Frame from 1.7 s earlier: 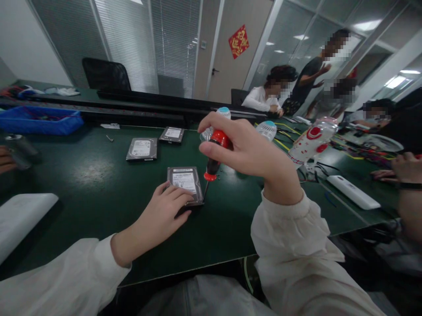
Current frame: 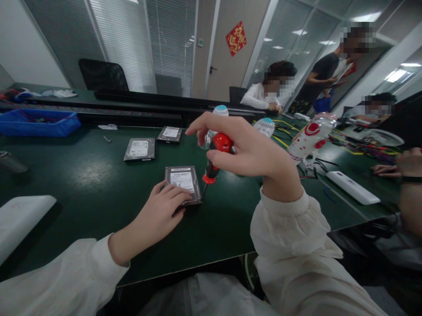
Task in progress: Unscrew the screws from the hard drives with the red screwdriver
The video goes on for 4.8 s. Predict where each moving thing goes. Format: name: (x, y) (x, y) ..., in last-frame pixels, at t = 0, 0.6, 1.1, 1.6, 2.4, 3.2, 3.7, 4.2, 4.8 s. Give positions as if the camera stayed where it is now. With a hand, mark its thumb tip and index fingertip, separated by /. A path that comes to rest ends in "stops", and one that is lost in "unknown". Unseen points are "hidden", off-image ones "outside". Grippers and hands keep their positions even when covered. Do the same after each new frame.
right hand: (205, 151)/(188, 140) (206, 153)/(187, 140) (197, 149)/(182, 139) (191, 149)/(188, 138) (200, 147)/(184, 140) (211, 148)/(197, 146) (206, 149)/(193, 138) (213, 148)/(203, 148) (193, 147)/(190, 147)

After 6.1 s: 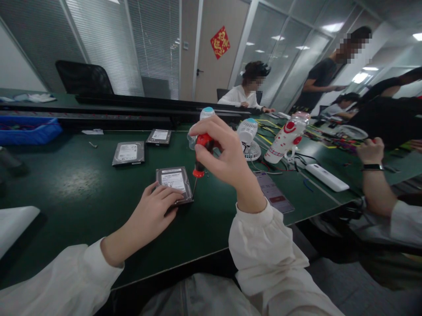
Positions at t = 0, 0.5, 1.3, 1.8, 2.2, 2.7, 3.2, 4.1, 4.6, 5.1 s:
right hand: (198, 145)/(189, 141) (188, 145)/(184, 143) (192, 148)/(183, 130) (185, 149)/(192, 130) (182, 149)/(190, 135) (188, 146)/(188, 144) (184, 148)/(178, 137) (181, 152)/(175, 130) (186, 148)/(182, 137) (191, 146)/(179, 135)

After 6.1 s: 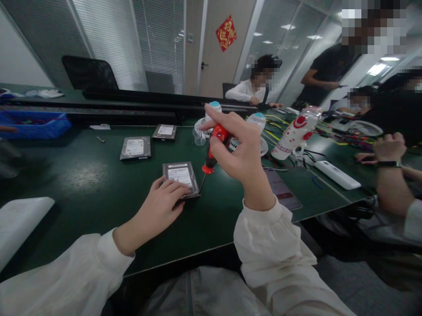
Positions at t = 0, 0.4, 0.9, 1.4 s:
right hand: (208, 136)/(194, 107) (207, 135)/(189, 119) (208, 139)/(193, 124) (208, 136)/(191, 121)

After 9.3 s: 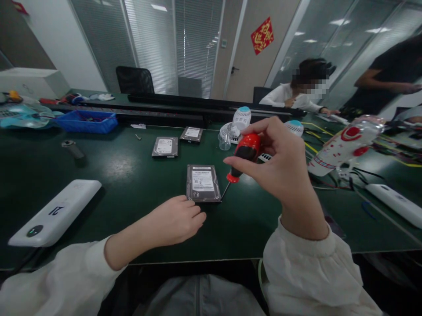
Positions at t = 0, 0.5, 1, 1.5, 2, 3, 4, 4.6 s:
red and black screwdriver: (239, 166) (239, 165) (243, 166) (245, 168) (245, 168) (248, 168) (253, 170) (247, 186)
left hand: (202, 221)/(199, 220) (202, 202)/(204, 201) stops
right hand: (227, 157)/(238, 135) (239, 145)/(229, 139) (242, 153)/(236, 132) (241, 153)/(236, 116) (239, 148)/(254, 118) (237, 148)/(257, 120) (255, 145)/(257, 134) (246, 188)/(255, 193)

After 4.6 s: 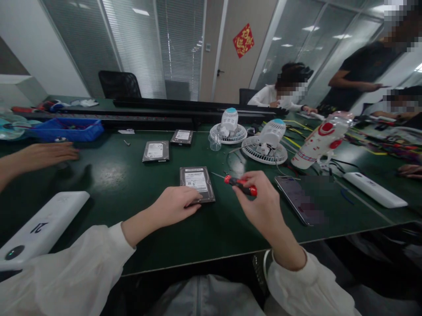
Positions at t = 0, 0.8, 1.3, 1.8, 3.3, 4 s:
red and black screwdriver: (237, 183) (227, 212) (227, 212) (227, 212) (227, 212) (232, 204)
left hand: (196, 204)/(196, 203) (191, 205)/(194, 201) (189, 206)/(186, 196) (191, 204)/(175, 202) (189, 206)/(175, 200) (190, 205)/(179, 199)
right hand: (237, 185)/(245, 189) (215, 200)/(215, 197) (213, 199)/(215, 202) (214, 199)/(215, 201) (240, 167)/(239, 173) (233, 212)/(241, 207)

